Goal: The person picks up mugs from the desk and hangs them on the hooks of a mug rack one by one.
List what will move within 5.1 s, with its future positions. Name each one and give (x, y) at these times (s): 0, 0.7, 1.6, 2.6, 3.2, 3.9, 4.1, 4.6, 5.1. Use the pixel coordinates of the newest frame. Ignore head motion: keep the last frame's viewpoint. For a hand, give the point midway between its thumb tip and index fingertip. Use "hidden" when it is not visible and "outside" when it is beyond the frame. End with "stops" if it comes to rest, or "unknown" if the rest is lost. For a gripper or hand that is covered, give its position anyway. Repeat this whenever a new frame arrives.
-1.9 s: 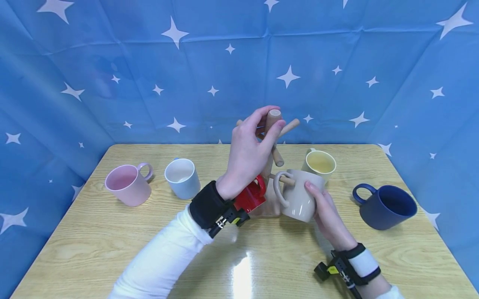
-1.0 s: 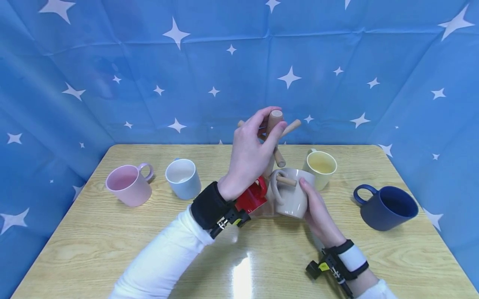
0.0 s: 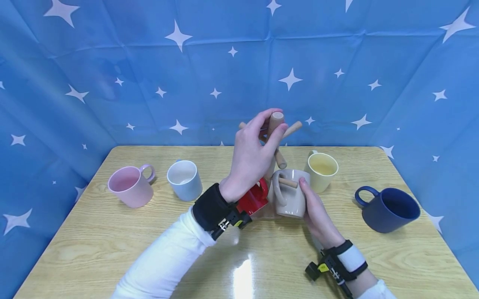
left hand: (282, 120) (282, 121) (282, 120) (281, 120) (278, 121) (275, 121) (267, 121) (241, 126) (241, 125)
right hand: (296, 176) (296, 176) (296, 177) (296, 180) (297, 178) (300, 177) (304, 176) (313, 158) (302, 125)

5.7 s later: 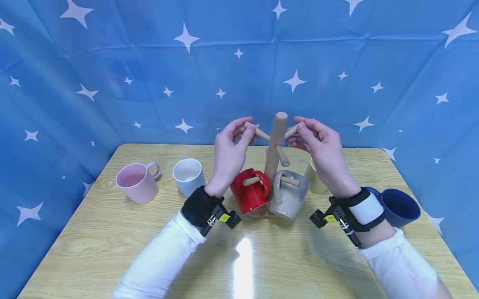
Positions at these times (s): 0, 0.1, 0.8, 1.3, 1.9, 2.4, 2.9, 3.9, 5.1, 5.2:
beige mug: (288, 196) (288, 196) (289, 196) (290, 203) (288, 206) (288, 207) (288, 207) (277, 207) (262, 208) (259, 208)
red mug: (250, 191) (250, 191) (251, 187) (255, 183) (255, 182) (259, 180) (259, 180) (261, 177) (258, 171) (258, 171)
left hand: (252, 125) (253, 125) (258, 122) (267, 121) (262, 116) (271, 154) (280, 158) (269, 151) (255, 140) (252, 138)
right hand: (294, 123) (293, 123) (298, 125) (305, 134) (308, 136) (301, 134) (301, 136) (303, 141) (290, 156) (287, 156)

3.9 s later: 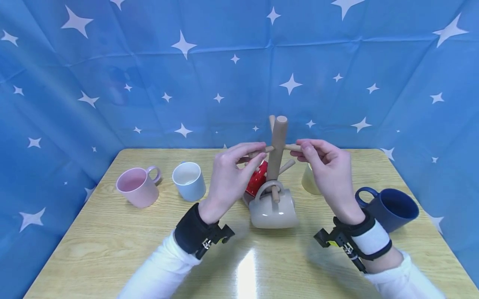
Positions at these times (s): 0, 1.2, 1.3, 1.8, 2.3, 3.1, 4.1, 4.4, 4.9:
beige mug: (273, 208) (259, 209) (256, 209) (238, 203) (235, 202) (235, 202) (236, 191) (238, 188) (243, 183)
wooden mug rack: (275, 163) (270, 163) (268, 163) (255, 163) (252, 163) (253, 163) (260, 160) (261, 159) (265, 159)
red mug: (257, 178) (254, 172) (255, 172) (254, 172) (260, 174) (260, 174) (277, 180) (281, 182) (285, 185)
left hand: (265, 152) (251, 142) (248, 140) (236, 128) (231, 129) (232, 181) (236, 165) (239, 162) (244, 158)
right hand: (298, 142) (286, 157) (282, 158) (258, 169) (268, 156) (279, 127) (290, 137) (293, 139) (295, 145)

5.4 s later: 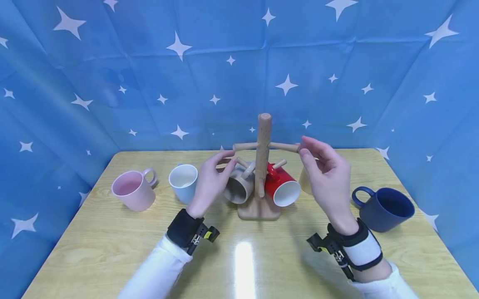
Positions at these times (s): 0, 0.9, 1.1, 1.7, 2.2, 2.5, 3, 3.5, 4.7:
navy blue mug: (386, 209) (386, 209) (386, 209) (386, 209) (386, 209) (374, 198) (361, 192) (354, 195) (353, 199)
left hand: (235, 157) (225, 179) (225, 178) (229, 182) (231, 184) (234, 186) (237, 189) (240, 192) (245, 194)
right hand: (301, 147) (320, 176) (329, 179) (345, 188) (351, 188) (340, 189) (338, 197) (343, 206) (378, 209)

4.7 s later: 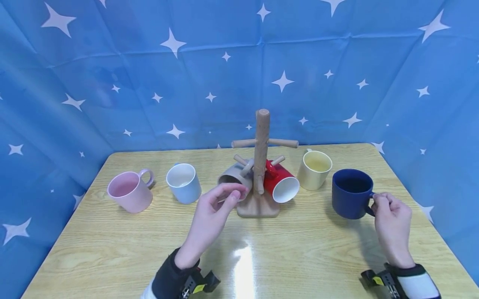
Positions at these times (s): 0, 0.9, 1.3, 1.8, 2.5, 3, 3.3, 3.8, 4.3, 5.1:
navy blue mug: (352, 194) (302, 197) (275, 198) (258, 205) (253, 205) (253, 205) (253, 205) (249, 203) (245, 202) (236, 205)
left hand: (244, 191) (267, 197) (262, 192) (263, 196) (259, 194) (259, 194) (259, 194) (256, 191) (252, 188) (235, 190)
right hand: (376, 202) (334, 190) (304, 187) (287, 194) (282, 194) (281, 195) (278, 194) (274, 185) (297, 142) (262, 117)

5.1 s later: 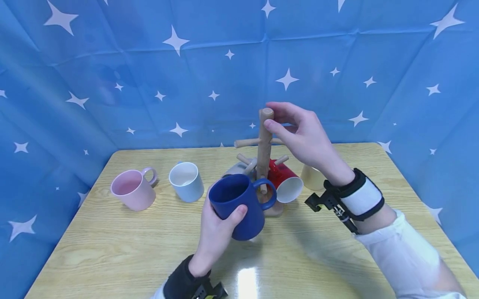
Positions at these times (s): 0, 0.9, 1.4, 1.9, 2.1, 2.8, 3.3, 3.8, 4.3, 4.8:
navy blue mug: (238, 206) (241, 206) (242, 206) (244, 205) (246, 205) (248, 205) (250, 204) (252, 204) (255, 204) (257, 204)
left hand: (238, 190) (238, 191) (238, 191) (241, 192) (243, 193) (244, 193) (245, 194) (245, 195) (247, 197) (249, 198)

